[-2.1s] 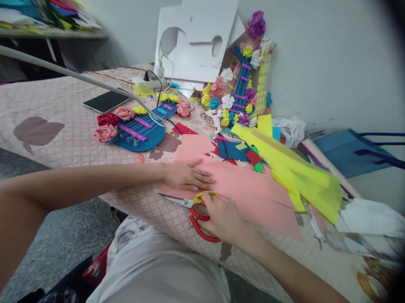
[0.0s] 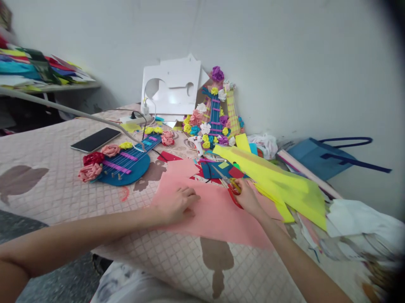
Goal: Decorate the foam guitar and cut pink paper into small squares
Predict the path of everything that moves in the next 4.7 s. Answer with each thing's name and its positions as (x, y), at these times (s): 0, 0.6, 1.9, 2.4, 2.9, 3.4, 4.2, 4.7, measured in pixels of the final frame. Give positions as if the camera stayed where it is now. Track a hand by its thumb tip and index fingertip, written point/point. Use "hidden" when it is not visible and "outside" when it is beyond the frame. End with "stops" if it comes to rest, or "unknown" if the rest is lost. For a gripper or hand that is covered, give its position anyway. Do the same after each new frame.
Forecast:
red and yellow scissors: (229, 186) (263, 154) (237, 184) (240, 185) stops
large pink paper sheet: (225, 199) (235, 171) (263, 170) stops
pink paper strip: (212, 225) (218, 209) (202, 203) (200, 199) (210, 202) (205, 191) (206, 202) (210, 203)
left hand: (190, 212)/(201, 203) (192, 206)/(190, 204) (183, 185)/(182, 185) (186, 180)/(182, 180) (205, 179)/(207, 176) (214, 213)/(230, 204) (189, 167)/(184, 168) (199, 188)/(192, 186)
right hand: (233, 190)/(234, 186) (260, 161)/(263, 156) (238, 187)/(242, 183) (225, 202)/(223, 194) (244, 206)/(240, 205) (244, 206)/(237, 203) (230, 201)/(233, 205) (226, 198)/(227, 201)

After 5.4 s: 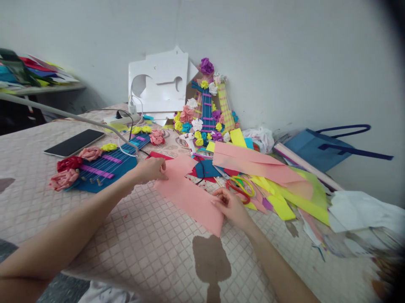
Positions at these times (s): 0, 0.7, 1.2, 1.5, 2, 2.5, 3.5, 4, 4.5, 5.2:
pink paper strip: (191, 201) (191, 201) (192, 200) (192, 197) (198, 198) (199, 212) stops
left hand: (167, 178)/(163, 171) (173, 176)/(168, 172) (179, 175)/(171, 174) (179, 173)/(171, 173) (179, 171)/(171, 172) (178, 191)/(171, 192) (173, 192)/(172, 192) stops
right hand: (213, 202)/(214, 198) (213, 202)/(211, 197) (212, 201)/(210, 198) (208, 197)/(207, 196) (222, 203)/(222, 197) (223, 208)/(224, 204) (224, 210)/(223, 206) (222, 202)/(219, 196) (228, 204)/(226, 201) (226, 205)/(226, 204)

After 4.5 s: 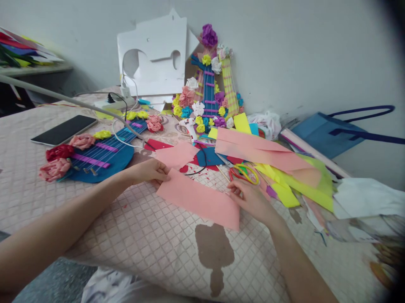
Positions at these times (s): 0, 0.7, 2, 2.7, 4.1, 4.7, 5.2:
pink paper strip: (199, 199) (200, 200) (195, 199) (194, 199) (189, 197) (193, 199) (182, 195)
left hand: (173, 182)/(171, 181) (173, 182)/(171, 181) (168, 182)/(168, 174) (168, 182)/(167, 181) (168, 183)/(166, 181) (167, 182)/(164, 181) (157, 178)/(152, 179)
right hand: (231, 193)/(229, 190) (229, 194)/(228, 193) (225, 194)/(226, 192) (219, 198)/(213, 183) (214, 220)/(213, 193) (235, 224)/(232, 200) (229, 189)/(230, 194)

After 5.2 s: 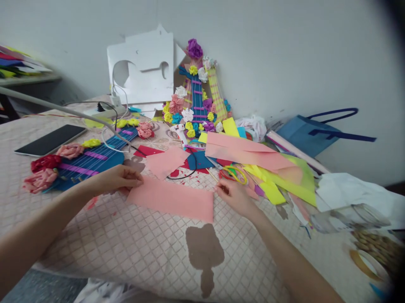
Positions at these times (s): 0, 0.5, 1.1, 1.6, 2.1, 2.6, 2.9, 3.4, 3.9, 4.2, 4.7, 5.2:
pink paper strip: (173, 199) (181, 201) (172, 198) (172, 199) (170, 199) (169, 197) (172, 201) (178, 199) (179, 195) (171, 193) (169, 195) (169, 197)
left hand: (147, 183)/(143, 185) (178, 201)/(178, 204) (211, 265)/(217, 227) (212, 267)/(219, 230) unknown
right hand: (218, 190)/(219, 195) (207, 197)/(211, 200) (213, 192)/(213, 191) (213, 191)/(212, 189) (218, 187)/(219, 194) (216, 187)/(220, 195) (220, 182)/(220, 190) (210, 193)/(214, 198) (214, 191)/(219, 197) (231, 178)/(232, 175) (232, 180)/(232, 171) (220, 185)/(222, 187)

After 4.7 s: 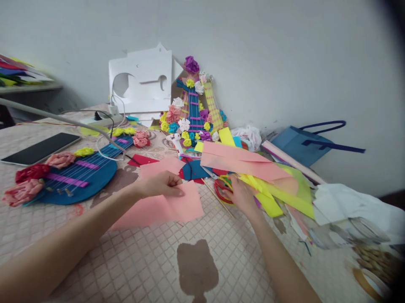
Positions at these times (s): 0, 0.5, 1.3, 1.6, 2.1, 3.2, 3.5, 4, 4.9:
red and yellow scissors: (220, 183) (229, 186) (220, 199) (237, 190) (242, 188) (237, 186) (232, 187) (234, 188) (217, 197)
large pink paper sheet: (246, 163) (248, 166) (239, 170) (241, 175) (240, 177) (238, 163) (235, 163) stops
pink paper strip: (161, 208) (160, 210) (167, 212) (167, 212) (167, 212) (167, 212) (167, 212) (169, 214) (173, 210)
left hand: (185, 194)/(172, 192) (186, 200)/(173, 197) (206, 190)/(203, 179) (203, 178)/(201, 179) (204, 182)/(203, 169) (198, 151)/(200, 143) (195, 200)/(196, 198) (201, 203)/(206, 200) (208, 188)/(205, 188)
right hand: (227, 190)/(228, 181) (214, 197)/(217, 199) (224, 199)/(214, 211) (245, 192)/(230, 205) (250, 191)/(233, 201) (242, 187)/(224, 196) (238, 188)/(220, 198) (236, 188)/(222, 197) (208, 209)/(212, 202)

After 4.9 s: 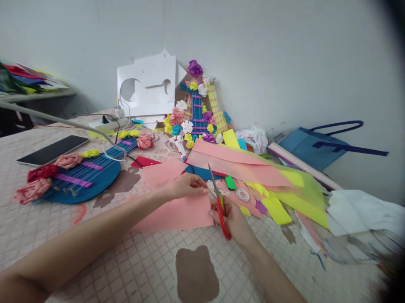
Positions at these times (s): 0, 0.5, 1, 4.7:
red and yellow scissors: (219, 201) (227, 198) (222, 202) hidden
pink paper strip: (172, 213) (172, 213) (170, 214) (163, 194)
left hand: (209, 191)/(207, 192) (201, 205)/(193, 197) (197, 201)/(182, 195) (170, 185)/(174, 182)

